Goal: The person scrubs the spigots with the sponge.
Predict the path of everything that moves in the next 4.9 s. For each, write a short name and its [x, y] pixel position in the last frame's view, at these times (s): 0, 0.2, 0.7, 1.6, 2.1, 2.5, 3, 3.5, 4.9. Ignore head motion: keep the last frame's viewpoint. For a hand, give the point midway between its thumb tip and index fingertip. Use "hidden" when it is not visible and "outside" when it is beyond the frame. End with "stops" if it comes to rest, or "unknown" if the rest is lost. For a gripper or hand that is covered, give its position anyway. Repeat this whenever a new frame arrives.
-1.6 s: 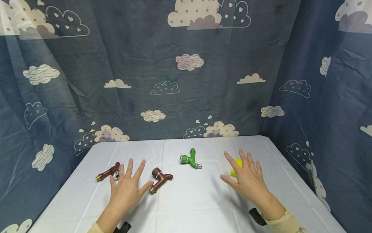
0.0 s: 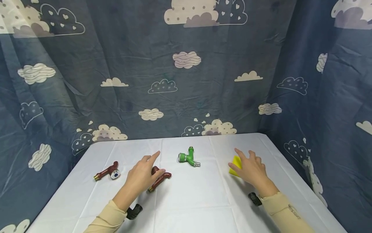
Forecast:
yellow sponge: [236, 166] [236, 166] [236, 166] [235, 166] [238, 164] [239, 163] [240, 165] [240, 167] [226, 159]
left hand: [167, 160] [168, 161] [170, 161] [172, 160] [179, 156] [184, 155] [188, 157] [189, 157] [192, 153]
right hand: [237, 156] [237, 157] [236, 157] [238, 160] [241, 157] [242, 156] [243, 158] [242, 160] [230, 153]

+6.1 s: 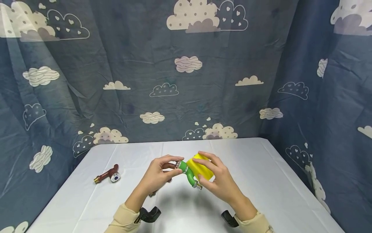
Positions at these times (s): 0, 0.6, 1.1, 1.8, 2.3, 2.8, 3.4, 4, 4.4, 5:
green spigot: [188, 172] [181, 160] [179, 163] [183, 169] [183, 170] [182, 169] [176, 157] [175, 155] [174, 154] [176, 156]
yellow sponge: [201, 168] [189, 170] [190, 165] [198, 157] [198, 158] [192, 161] [185, 166] stops
left hand: [189, 164] [181, 158] [181, 159] [182, 162] [182, 163] [183, 161] [179, 157] [173, 151] stops
right hand: [201, 167] [190, 172] [191, 169] [200, 157] [201, 154] [193, 162] [188, 168] stops

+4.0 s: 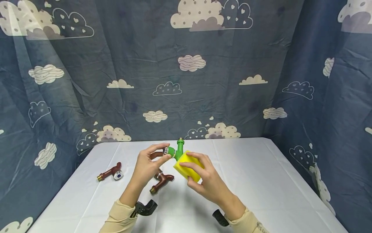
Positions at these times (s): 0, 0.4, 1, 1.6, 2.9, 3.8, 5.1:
green spigot: [178, 154] [177, 153] [179, 155] [179, 159] [184, 170] [179, 154] [185, 157]
yellow sponge: [189, 167] [191, 165] [190, 167] [190, 167] [198, 159] [188, 168] [198, 158]
left hand: [176, 150] [175, 149] [176, 151] [182, 157] [184, 161] [176, 151] [188, 159]
right hand: [191, 170] [193, 169] [191, 170] [192, 170] [200, 159] [190, 171] [202, 159]

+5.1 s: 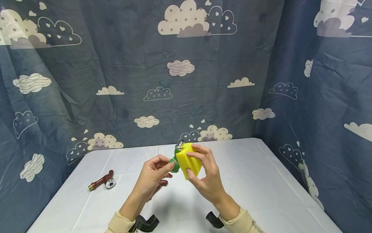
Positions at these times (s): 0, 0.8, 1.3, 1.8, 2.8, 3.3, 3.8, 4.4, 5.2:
green spigot: [176, 160] [171, 148] [169, 147] [173, 149] [176, 154] [173, 149] [174, 149] [178, 156] [181, 165]
yellow sponge: [189, 161] [186, 162] [194, 157] [198, 155] [191, 158] [182, 164] [181, 164] [192, 157] [198, 154]
left hand: [179, 162] [173, 154] [172, 153] [175, 156] [180, 161] [177, 159] [178, 159] [183, 161] [177, 162]
right hand: [193, 161] [190, 166] [197, 160] [202, 152] [195, 155] [186, 167] [186, 167] [195, 158] [203, 149]

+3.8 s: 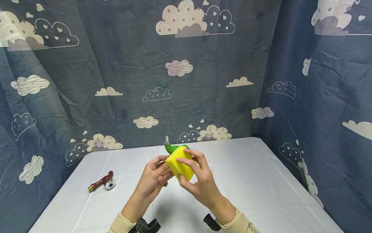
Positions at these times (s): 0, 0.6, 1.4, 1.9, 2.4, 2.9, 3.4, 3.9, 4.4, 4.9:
green spigot: [173, 150] [177, 157] [180, 165] [177, 166] [168, 169] [166, 171] [170, 163] [168, 160] [167, 163] [168, 166]
yellow sponge: [180, 164] [191, 157] [197, 154] [196, 156] [180, 167] [177, 169] [183, 165] [182, 165] [185, 162] [188, 162]
left hand: [177, 159] [182, 162] [176, 162] [173, 160] [169, 154] [170, 155] [178, 157] [179, 158] [175, 162] [174, 165]
right hand: [185, 167] [194, 158] [202, 149] [199, 153] [184, 167] [182, 170] [187, 165] [186, 164] [187, 164] [192, 156]

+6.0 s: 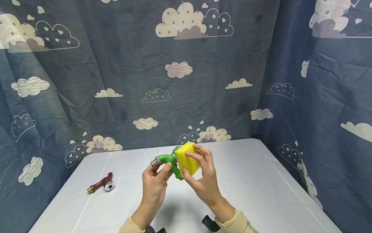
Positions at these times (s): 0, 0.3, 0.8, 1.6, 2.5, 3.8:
green spigot: [171, 161] [172, 164] [170, 161] [167, 143] [182, 155] [192, 158]
yellow sponge: [188, 160] [188, 160] [193, 157] [205, 158] [216, 161] [217, 163]
left hand: [176, 160] [178, 163] [175, 161] [170, 142] [185, 152] [194, 159]
right hand: [190, 160] [191, 160] [199, 152] [209, 153] [219, 157] [220, 159]

